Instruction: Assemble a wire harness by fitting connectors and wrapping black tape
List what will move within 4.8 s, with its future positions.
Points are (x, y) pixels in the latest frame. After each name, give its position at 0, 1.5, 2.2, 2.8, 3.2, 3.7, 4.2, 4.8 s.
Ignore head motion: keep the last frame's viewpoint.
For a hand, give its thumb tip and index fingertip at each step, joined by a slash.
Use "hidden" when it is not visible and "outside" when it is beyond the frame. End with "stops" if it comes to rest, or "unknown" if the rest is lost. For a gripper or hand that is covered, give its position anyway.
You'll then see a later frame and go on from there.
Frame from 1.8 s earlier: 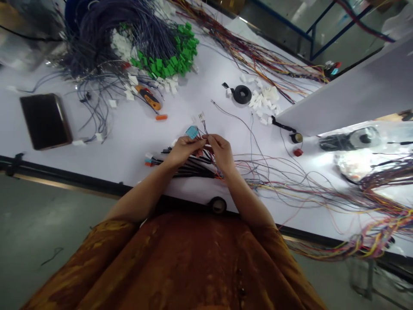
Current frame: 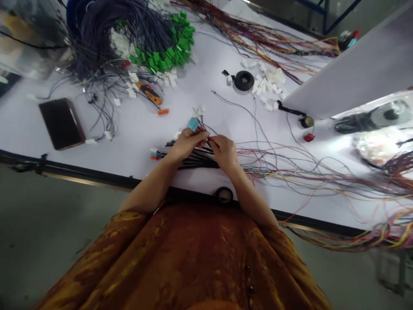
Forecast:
wire harness with blue connector: (194, 125) (185, 123) (195, 131) (196, 126) (217, 173) (218, 187) (189, 132) (186, 126)
small black tape roll: (225, 195) (219, 134) (222, 145) (209, 156) (203, 154) (197, 152) (219, 144) (216, 158)
left hand: (210, 133)/(206, 138) (203, 133)/(200, 131) (213, 138)/(208, 138) (214, 132)/(209, 137) (217, 162)/(217, 164) (211, 171)/(215, 174) (210, 145)/(205, 144) (209, 138)/(205, 141)
right hand: (210, 141)/(206, 145) (218, 120)/(220, 128) (215, 145)/(215, 142) (209, 164)/(210, 148) (211, 145)/(212, 148) (200, 150)/(202, 149) (220, 143)/(219, 141) (213, 159)/(216, 147)

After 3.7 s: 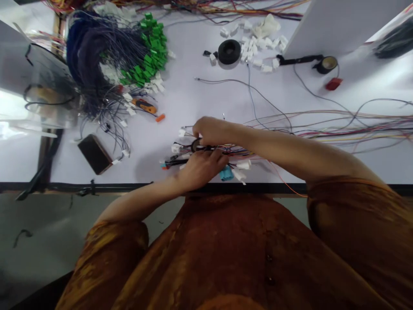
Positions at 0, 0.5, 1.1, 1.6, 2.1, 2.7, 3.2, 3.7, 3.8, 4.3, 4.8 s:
wire harness with blue connector: (226, 173) (181, 128) (179, 123) (211, 129) (208, 159) (183, 126) (201, 151) (219, 176) (218, 178) (193, 147) (187, 145)
small black tape roll: (197, 145) (216, 130) (216, 145) (223, 141) (224, 124) (232, 135) (216, 147) (212, 131) (211, 132) (226, 135) (226, 141)
left hand: (214, 159)/(220, 161) (206, 134)/(203, 135) (205, 128)/(203, 132) (219, 132)/(220, 132) (220, 142)/(217, 144) (214, 130)/(212, 132) unknown
right hand: (201, 143)/(201, 140) (218, 129)/(217, 127) (214, 147)/(215, 134) (216, 143)/(215, 138) (224, 122)/(221, 120) (234, 133)/(231, 125) (212, 149)/(216, 140) (231, 136)/(218, 129) (224, 135)/(211, 133) (224, 141)/(223, 138) (225, 141)/(224, 138)

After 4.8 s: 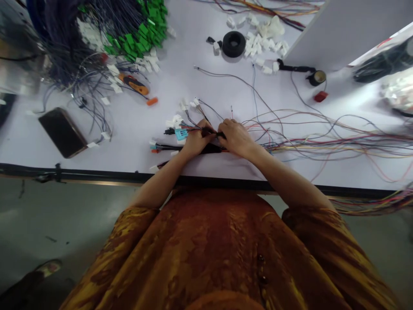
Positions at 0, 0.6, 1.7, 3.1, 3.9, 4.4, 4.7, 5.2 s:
wire harness with blue connector: (181, 134) (177, 131) (172, 127) stops
small black tape roll: (221, 136) hidden (248, 103) stops
red connector: (320, 96) (320, 96) (320, 96) (324, 35) (195, 116) (197, 115) (205, 122) (204, 122)
left hand: (214, 135)/(213, 132) (210, 132)/(210, 136) (197, 122)/(201, 120) (215, 111)/(210, 96) (191, 98)/(201, 113) (195, 102)/(202, 116) (207, 111)/(208, 125) (208, 112)/(207, 125)
right hand: (221, 135)/(220, 133) (224, 103)/(226, 102) (213, 137)/(211, 138) (304, 63)/(309, 35) (243, 124)/(240, 122) (234, 136)/(229, 133) (233, 136)/(228, 137) (231, 139)/(232, 143)

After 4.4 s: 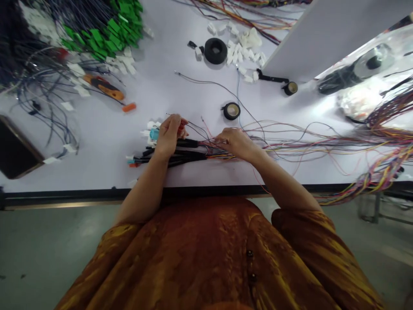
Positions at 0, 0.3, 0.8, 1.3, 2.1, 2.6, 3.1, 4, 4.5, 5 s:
red connector: (181, 127) (190, 134) (188, 135) (187, 133) (182, 127) (178, 124) (175, 120) (176, 120) (181, 123) (184, 125)
left hand: (179, 112)/(187, 125) (191, 122)/(193, 134) (193, 123)/(193, 135) (192, 122)/(192, 133) (192, 122)/(189, 125) (185, 114)/(185, 124) (167, 101)/(182, 114) (169, 104)/(181, 112) (179, 111)/(187, 120) (183, 114)/(189, 123)
right hand: (220, 144)/(214, 140) (219, 144)/(214, 145) (217, 147)/(218, 150) (215, 141)/(210, 143) (224, 142)/(227, 148) (247, 130)/(246, 144) (211, 104)/(208, 107) (192, 121)/(193, 128) (191, 122)/(193, 130) (193, 125)/(194, 133)

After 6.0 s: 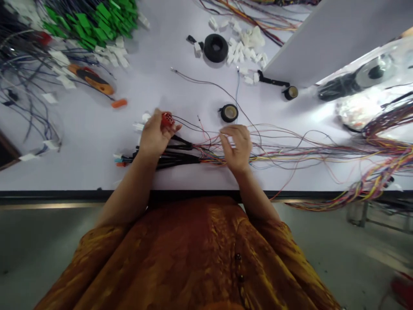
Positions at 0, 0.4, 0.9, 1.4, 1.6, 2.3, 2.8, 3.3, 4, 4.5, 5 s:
left hand: (158, 103)/(170, 116) (154, 100)/(166, 117) (150, 107)/(165, 116) (150, 106)/(165, 116) (150, 106)/(166, 116) (150, 105)/(165, 117) (150, 105)/(166, 117) (150, 105)/(165, 116) (150, 105)/(167, 116) (153, 102)/(166, 117) (156, 101)/(167, 113)
right hand: (219, 135)/(214, 136) (232, 167)/(229, 159) (228, 165)/(225, 164) (243, 154)/(238, 153) (242, 144)/(238, 146) (242, 164)/(236, 158) (232, 161)/(227, 160) (237, 166)/(237, 169) (218, 169)/(218, 167) (220, 160)/(218, 163) (267, 154)/(260, 171)

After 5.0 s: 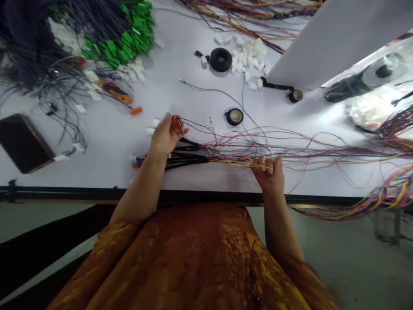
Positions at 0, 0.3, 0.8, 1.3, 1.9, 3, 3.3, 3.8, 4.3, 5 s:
left hand: (168, 107)/(177, 118) (169, 109)/(178, 117) (173, 111)/(180, 117) (173, 110)/(181, 117) (178, 112)/(182, 121) (172, 109)/(181, 122) (170, 108)/(180, 119) (171, 111)/(181, 120) (169, 116)/(181, 121) (169, 115)/(181, 121)
right hand: (272, 153)/(267, 172) (284, 159)/(283, 178) (264, 73)/(256, 76) (192, 127)/(195, 132) (195, 126)/(197, 133) (225, 130)/(223, 132) (223, 134)/(220, 132) (254, 130)/(252, 130) (260, 146)/(258, 147) (266, 141)/(269, 140)

